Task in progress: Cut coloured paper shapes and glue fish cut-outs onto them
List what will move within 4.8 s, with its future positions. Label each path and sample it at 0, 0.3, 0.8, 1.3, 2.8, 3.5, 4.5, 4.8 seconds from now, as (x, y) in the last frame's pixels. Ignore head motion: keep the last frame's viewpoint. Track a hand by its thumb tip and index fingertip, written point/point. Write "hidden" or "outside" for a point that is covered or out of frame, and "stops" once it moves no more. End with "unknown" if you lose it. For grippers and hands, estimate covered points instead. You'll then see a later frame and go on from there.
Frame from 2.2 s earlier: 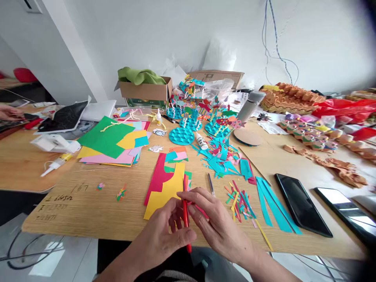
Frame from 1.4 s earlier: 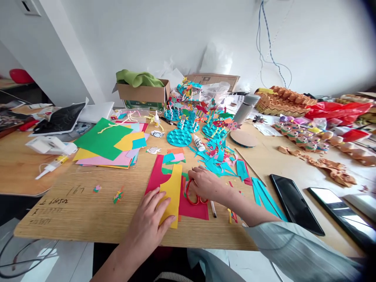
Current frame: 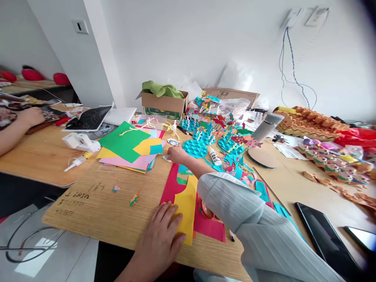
striped paper fish cut-out: (167, 158) (167, 158) (191, 179) (194, 185) stops
right hand: (166, 158)/(167, 153) (165, 156)/(166, 151) (190, 178)/(187, 176) (192, 180)/(188, 175) (207, 201)/(193, 186) (207, 201)/(193, 186) (203, 195)/(193, 188) (196, 186)/(190, 180)

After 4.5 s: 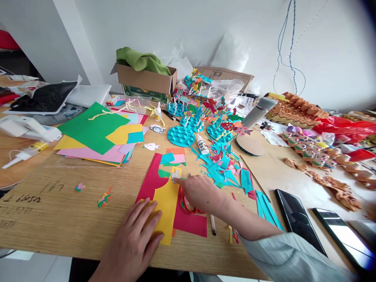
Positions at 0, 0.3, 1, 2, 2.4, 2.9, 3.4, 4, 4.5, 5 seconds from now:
notched yellow paper sheet: (166, 206) (166, 206) (165, 209) (160, 201) (160, 200) (163, 197) (163, 208) (162, 208) (159, 209) (126, 168)
striped paper fish cut-out: (176, 176) (176, 177) (174, 175) (193, 212) (192, 206) (199, 189) (215, 229) (210, 237) (209, 238) (219, 233)
left hand: (158, 234)/(161, 215) (158, 233)/(161, 215) (158, 230)/(161, 220) (173, 233)/(167, 227) (169, 227)/(168, 221) (176, 220)/(167, 216) (170, 199)/(161, 183) (168, 200)/(165, 191) (164, 190)/(165, 190) (117, 164)/(121, 158)
right hand: (186, 188)/(176, 180) (179, 178)/(173, 171) (176, 177)/(171, 175) (200, 213)/(193, 214) (199, 207)/(194, 208) (204, 196)/(202, 198) (213, 235)/(216, 239) (208, 243)/(209, 249) (207, 245)/(209, 249) (217, 241)/(214, 240)

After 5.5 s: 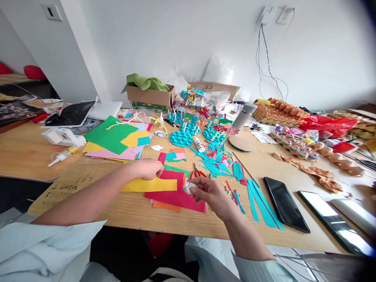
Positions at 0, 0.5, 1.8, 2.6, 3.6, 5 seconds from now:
striped paper fish cut-out: (190, 187) (178, 176) (172, 187) stops
small blue paper piece: (171, 156) (171, 156) (171, 156) (171, 156) (171, 157) (178, 148)
left hand: (151, 176)/(157, 179) (154, 170)/(160, 173) (150, 166)/(157, 167) (154, 177)/(165, 175) stops
right hand: (189, 188)/(188, 186) (180, 177)/(178, 176) (176, 180)/(174, 181) (181, 166)/(177, 164) (173, 157)/(178, 161) (181, 150)/(185, 151)

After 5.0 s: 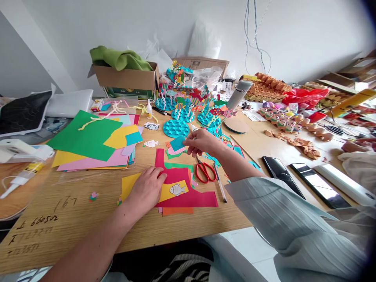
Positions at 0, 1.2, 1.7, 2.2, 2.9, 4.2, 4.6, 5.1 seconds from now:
notched yellow paper sheet: (152, 191) (152, 191) (148, 190) (143, 191) (144, 190) (147, 184) stops
small blue paper piece: (178, 143) (168, 155) (178, 149) stops
left hand: (155, 182)/(166, 177) (162, 169)/(159, 171) (161, 186)/(174, 188) (169, 190)/(173, 195) (168, 190)/(176, 192) (167, 192)/(173, 197) stops
right hand: (182, 145)/(187, 146) (173, 156)/(173, 156) (181, 161)/(179, 160) (188, 186)/(178, 188) (185, 189)/(184, 188) (192, 192)/(185, 189) (188, 194)/(184, 192) (188, 196)/(185, 193)

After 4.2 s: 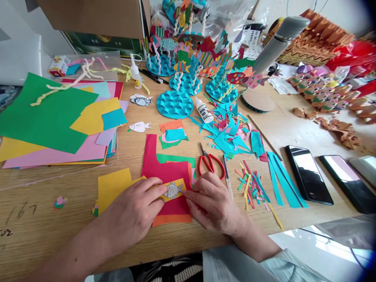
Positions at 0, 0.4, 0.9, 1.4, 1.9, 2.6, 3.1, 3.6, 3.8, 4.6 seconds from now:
left hand: (157, 202)/(165, 205) (158, 203)/(166, 206) (156, 203)/(165, 206) (157, 203)/(165, 206) (157, 205)/(165, 207) (156, 202)/(172, 199) stops
right hand: (191, 200)/(182, 196) (185, 204)/(181, 198) (185, 204)/(181, 198) (185, 202)/(181, 197) (185, 202)/(180, 197) (189, 205)/(176, 200) (198, 198)/(188, 195) (196, 197)/(188, 196) (197, 196)/(188, 196) (190, 203)/(174, 193)

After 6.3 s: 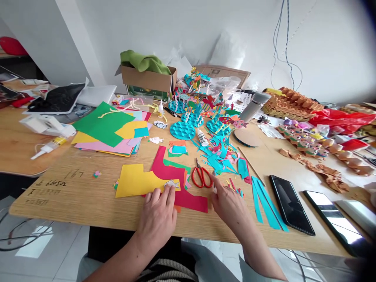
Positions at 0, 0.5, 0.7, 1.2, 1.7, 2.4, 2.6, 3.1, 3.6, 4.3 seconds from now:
clear ballpoint pen: (214, 182) (209, 168) (192, 167) (186, 179) (187, 173) (184, 175) (184, 175) (185, 175) (184, 176) (193, 169)
left hand: (170, 203)/(174, 186) (168, 205)/(173, 190) (166, 206)/(172, 188) (161, 204)/(169, 186) (163, 206)/(170, 190) (164, 206)/(172, 190) (164, 206)/(171, 191) (164, 206)/(172, 191) (166, 206)/(172, 189) (168, 204)/(173, 188)
right hand: (218, 192)/(210, 176) (199, 167)/(202, 165) (187, 172)/(179, 166) (183, 187)/(174, 188) (182, 183)/(172, 176) (178, 184)/(170, 180) (178, 184)/(171, 180) (178, 185)/(171, 181) (177, 185)/(171, 182) (190, 179)/(183, 164)

